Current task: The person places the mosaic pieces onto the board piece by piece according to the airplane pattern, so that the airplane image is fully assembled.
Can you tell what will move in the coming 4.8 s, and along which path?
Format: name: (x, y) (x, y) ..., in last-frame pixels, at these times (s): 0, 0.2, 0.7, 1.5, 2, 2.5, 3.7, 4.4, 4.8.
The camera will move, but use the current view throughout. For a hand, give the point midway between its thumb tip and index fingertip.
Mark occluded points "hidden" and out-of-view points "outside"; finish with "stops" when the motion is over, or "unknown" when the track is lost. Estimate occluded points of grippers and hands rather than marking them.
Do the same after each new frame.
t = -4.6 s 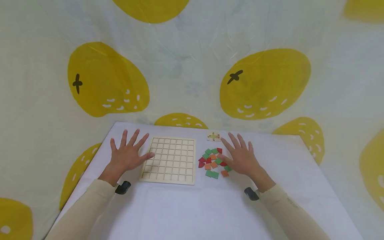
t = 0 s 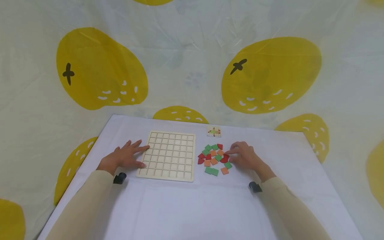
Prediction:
red quarter-circle mosaic piece: (226, 157) (226, 157) (227, 156) (226, 156) (227, 157) (228, 156) (215, 150) (211, 149) (206, 148)
right hand: (231, 158) (230, 157) (231, 157) (230, 157) (230, 157) (232, 156) (220, 149) (214, 149) (210, 149)

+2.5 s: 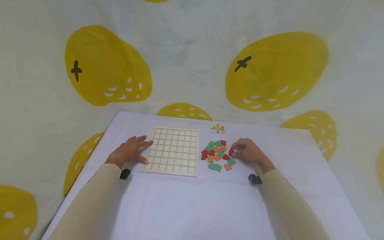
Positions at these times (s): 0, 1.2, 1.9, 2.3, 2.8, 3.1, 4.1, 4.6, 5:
red quarter-circle mosaic piece: (231, 152) (219, 146) (214, 145) (210, 144) (206, 144) (205, 144) (204, 144) (203, 144) (201, 144)
right hand: (236, 152) (223, 146) (218, 146) (213, 145) (210, 145) (209, 145) (209, 146) (207, 145) (205, 145)

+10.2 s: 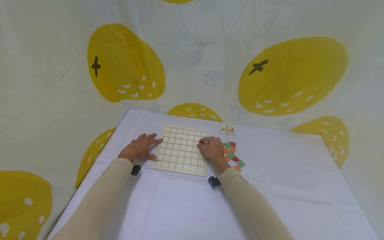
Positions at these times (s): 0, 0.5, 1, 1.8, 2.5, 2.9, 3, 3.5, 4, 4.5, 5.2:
orange square mosaic piece: hidden hidden hidden (227, 158) (227, 158) (228, 157) (228, 157) (228, 154) (230, 152) (227, 152) (221, 152)
right hand: (202, 143) (208, 144) (216, 145) (230, 157) (231, 159) (231, 158) (231, 158) (233, 155) (233, 152) (229, 153) (224, 153)

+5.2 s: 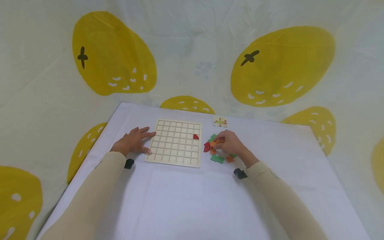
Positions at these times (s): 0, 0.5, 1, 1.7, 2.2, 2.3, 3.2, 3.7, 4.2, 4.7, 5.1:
orange square mosaic piece: (214, 144) (210, 144) (207, 144) (203, 144) (202, 143) (201, 143) (198, 142) stops
right hand: (217, 145) (213, 145) (210, 145) (206, 145) (205, 145) (205, 145) (202, 143) (199, 143) stops

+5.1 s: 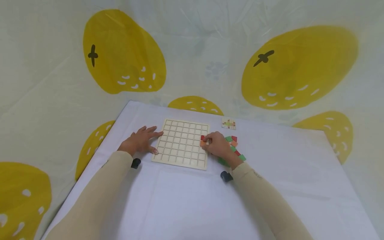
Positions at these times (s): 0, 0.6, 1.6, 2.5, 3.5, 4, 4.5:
right hand: (206, 145) (205, 144) (212, 144) (225, 147) (245, 151) (240, 153) (238, 152)

